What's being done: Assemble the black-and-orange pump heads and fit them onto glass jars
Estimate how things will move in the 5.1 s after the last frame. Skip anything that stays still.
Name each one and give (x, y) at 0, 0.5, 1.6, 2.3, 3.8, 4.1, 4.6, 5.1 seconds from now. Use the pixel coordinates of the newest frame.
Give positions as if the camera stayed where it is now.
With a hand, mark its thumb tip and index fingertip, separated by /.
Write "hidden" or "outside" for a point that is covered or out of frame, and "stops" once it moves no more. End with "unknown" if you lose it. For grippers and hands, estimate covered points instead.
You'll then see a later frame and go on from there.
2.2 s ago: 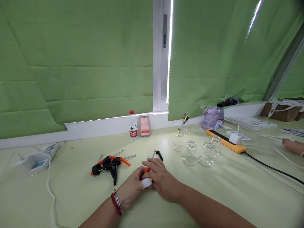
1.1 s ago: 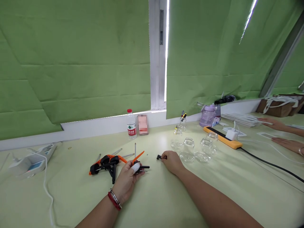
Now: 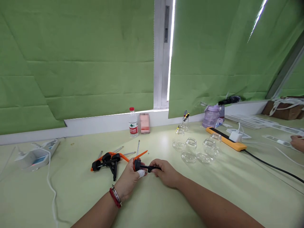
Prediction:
black-and-orange pump head: (137, 165) (137, 166) (141, 158) (144, 160) (145, 165) (144, 165) (143, 172) (141, 181)
black plastic pump tube: (154, 168) (153, 169) (153, 176) (150, 184) (151, 184) (150, 182) hidden hidden
left hand: (146, 171)/(143, 163) (145, 170)/(142, 164) (150, 182)/(141, 150) (156, 202)/(144, 153) (153, 195)/(148, 156) (151, 192)/(147, 156) (149, 182)/(146, 160) (141, 163)/(146, 166)
right hand: (154, 171)/(150, 170) (153, 172)/(150, 171) (150, 171)/(146, 168) (148, 179)/(144, 174) (148, 180)/(144, 173) (147, 178)/(147, 168) (154, 164)/(154, 163) (150, 153)/(148, 152)

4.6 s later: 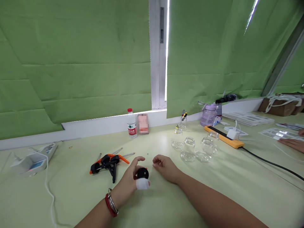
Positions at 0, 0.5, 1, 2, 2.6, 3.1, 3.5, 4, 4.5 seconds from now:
black-and-orange pump head: (142, 174) (141, 182) stops
small metal screw: (148, 153) hidden hidden (141, 166) hidden hidden hidden hidden hidden
left hand: (148, 183)/(145, 161) (140, 165)/(145, 167) (140, 164)/(146, 167) (141, 166)/(148, 169) (141, 168)/(144, 175) (142, 168)/(145, 175) (141, 168)/(145, 174) (142, 168)/(148, 170) (142, 168)/(146, 172)
right hand: (153, 165)/(153, 164) (149, 154)/(147, 152) (149, 156)/(146, 156) (146, 167)/(144, 166) (142, 177)/(141, 173) (143, 178)/(141, 173) stops

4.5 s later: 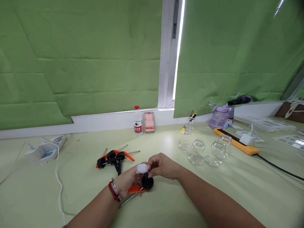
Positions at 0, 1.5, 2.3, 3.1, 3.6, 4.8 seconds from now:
black-and-orange pump head: (146, 182) (146, 182) (146, 182) (146, 182) (146, 183) (143, 161)
left hand: (149, 167)/(152, 171) (148, 165)/(153, 171) (148, 165)/(154, 172) (147, 164)/(154, 172) (146, 162)/(152, 173) (144, 170)/(147, 155)
right hand: (149, 179)/(148, 171) (150, 182)/(151, 172) (150, 182)/(152, 172) (150, 182)/(149, 172) (149, 181)/(148, 171) (149, 168)/(145, 167)

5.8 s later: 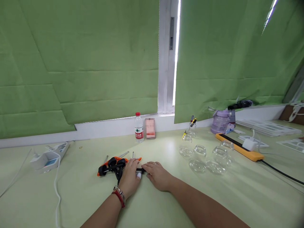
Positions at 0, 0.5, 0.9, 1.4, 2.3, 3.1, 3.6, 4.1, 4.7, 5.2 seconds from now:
black-and-orange pump head: (139, 170) (138, 168) (137, 169) (136, 170) (140, 168) (139, 166) (140, 168) (143, 170) (147, 171) (147, 173)
black plastic pump tube: (143, 170) (146, 170) (150, 170) (150, 171) (153, 168) (154, 164) (156, 167) (160, 168) (164, 171) (164, 172)
clear glass jar: (200, 159) (200, 159) (200, 159) (191, 161) (170, 167) (171, 161) (177, 162) (173, 167) (168, 170) (168, 172)
left hand: (137, 174)/(140, 161) (138, 172)/(138, 159) (138, 173)/(138, 159) (138, 174)/(135, 158) (142, 164)/(139, 163) (144, 174)/(141, 162) (149, 176)/(142, 166) unknown
right hand: (149, 175)/(141, 167) (147, 176)/(143, 162) (180, 146)/(181, 136) (187, 155)/(196, 144) (170, 181)/(171, 162) (175, 173)/(176, 154) (183, 153)/(182, 153) (178, 155)/(178, 157) (173, 159)/(172, 161) (172, 161)/(171, 165)

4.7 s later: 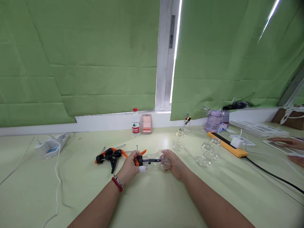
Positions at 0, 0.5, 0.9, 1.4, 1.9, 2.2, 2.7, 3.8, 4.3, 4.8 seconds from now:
left hand: (149, 169)/(141, 158) (148, 170)/(141, 159) (150, 172)/(145, 159) (151, 175)/(150, 159) (148, 171)/(147, 155) (148, 172)/(148, 155) (149, 172)/(147, 155) (150, 174)/(149, 157) (149, 174)/(148, 156) (149, 171)/(146, 154)
right hand: (163, 151)/(162, 153) (162, 153)/(161, 156) (161, 153)/(161, 157) (162, 151)/(161, 160) (164, 155)/(160, 148) (165, 151)/(160, 155) (165, 154)/(160, 146) (166, 149)/(159, 151) (165, 151)/(158, 157) (163, 156)/(159, 152)

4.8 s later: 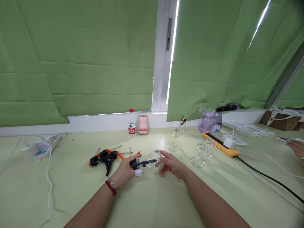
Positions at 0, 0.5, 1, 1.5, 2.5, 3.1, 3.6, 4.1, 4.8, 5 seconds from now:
right hand: (160, 157)/(155, 153) (160, 160)/(156, 148) (161, 155)/(154, 155) (160, 154)/(155, 160) (160, 155)/(155, 157) (159, 158)/(153, 154) (159, 161)/(154, 152) (160, 156)/(154, 156) (160, 155)/(154, 158) (159, 162)/(155, 150)

